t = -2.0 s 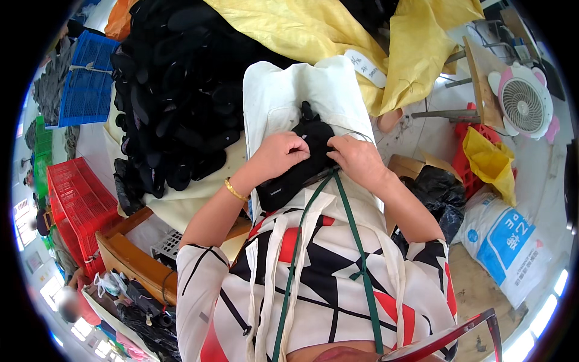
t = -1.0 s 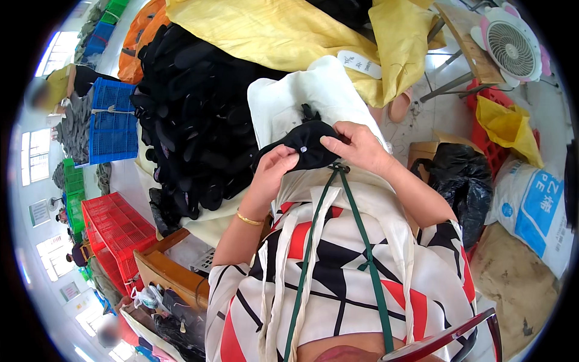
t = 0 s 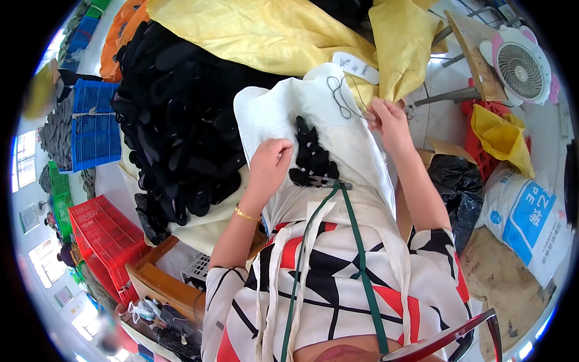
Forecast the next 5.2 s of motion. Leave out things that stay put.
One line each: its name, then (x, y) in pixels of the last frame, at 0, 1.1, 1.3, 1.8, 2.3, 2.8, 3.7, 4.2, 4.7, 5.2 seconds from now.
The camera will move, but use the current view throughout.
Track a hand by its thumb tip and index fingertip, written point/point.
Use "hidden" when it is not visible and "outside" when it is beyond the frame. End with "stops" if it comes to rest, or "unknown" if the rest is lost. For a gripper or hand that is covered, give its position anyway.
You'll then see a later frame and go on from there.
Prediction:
small black fabric bow: hidden (296, 175) (295, 175) (305, 191) (306, 199) (307, 204) (310, 206) (297, 192) (286, 183) (260, 168)
sewing needle with black thread: (367, 112) (312, 153) (309, 165) (312, 180) (311, 196) (309, 200) (293, 209) (301, 193) (486, 110) (536, 142)
left hand: (290, 151)/(290, 145) (296, 178)/(289, 164) (299, 185)/(293, 164) (300, 196)/(300, 186) (301, 202)/(301, 193) (304, 207)/(303, 196) (310, 209)/(308, 201) (307, 192)/(306, 185) (291, 184)/(290, 179) (261, 171)/(259, 167)
right hand: (374, 99)/(367, 108) (315, 154)/(311, 161) (313, 169)/(312, 165) (325, 181)/(319, 178) (326, 196)/(318, 192) (326, 199)/(316, 197) (314, 206)/(305, 189) (305, 198)/(308, 195) (502, 105)/(502, 110) (533, 135)/(530, 136)

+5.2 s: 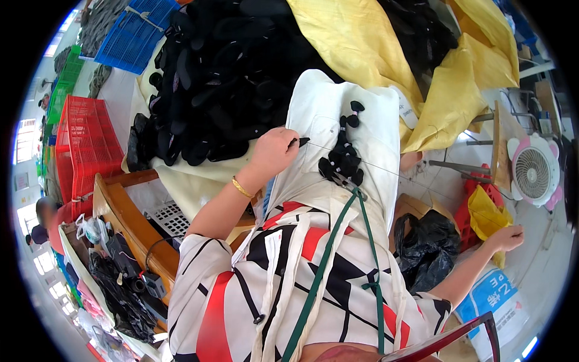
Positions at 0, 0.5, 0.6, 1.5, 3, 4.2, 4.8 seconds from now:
small black fabric bow: (298, 142) (347, 147) (348, 142) (381, 130) (325, 167) hidden hidden
sewing needle with black thread: (521, 232) (363, 147) (361, 142) hidden hidden (337, 150) (330, 150)
black cloth shoe: hidden hidden hidden (282, 108) (300, 122) (315, 148) (318, 148)
left hand: (297, 144)/(297, 141) (347, 148)/(349, 145) (344, 144)/(348, 140) (288, 101)/(280, 102) (303, 110)/(301, 122) (320, 147)/(320, 141) (322, 147)/(322, 142)
right hand: (521, 225)/(518, 225) (368, 155)/(369, 146) (363, 149)/(364, 142) (383, 130)/(384, 129) (326, 163)/(325, 158) (341, 158)/(339, 156) (339, 160)/(337, 157)

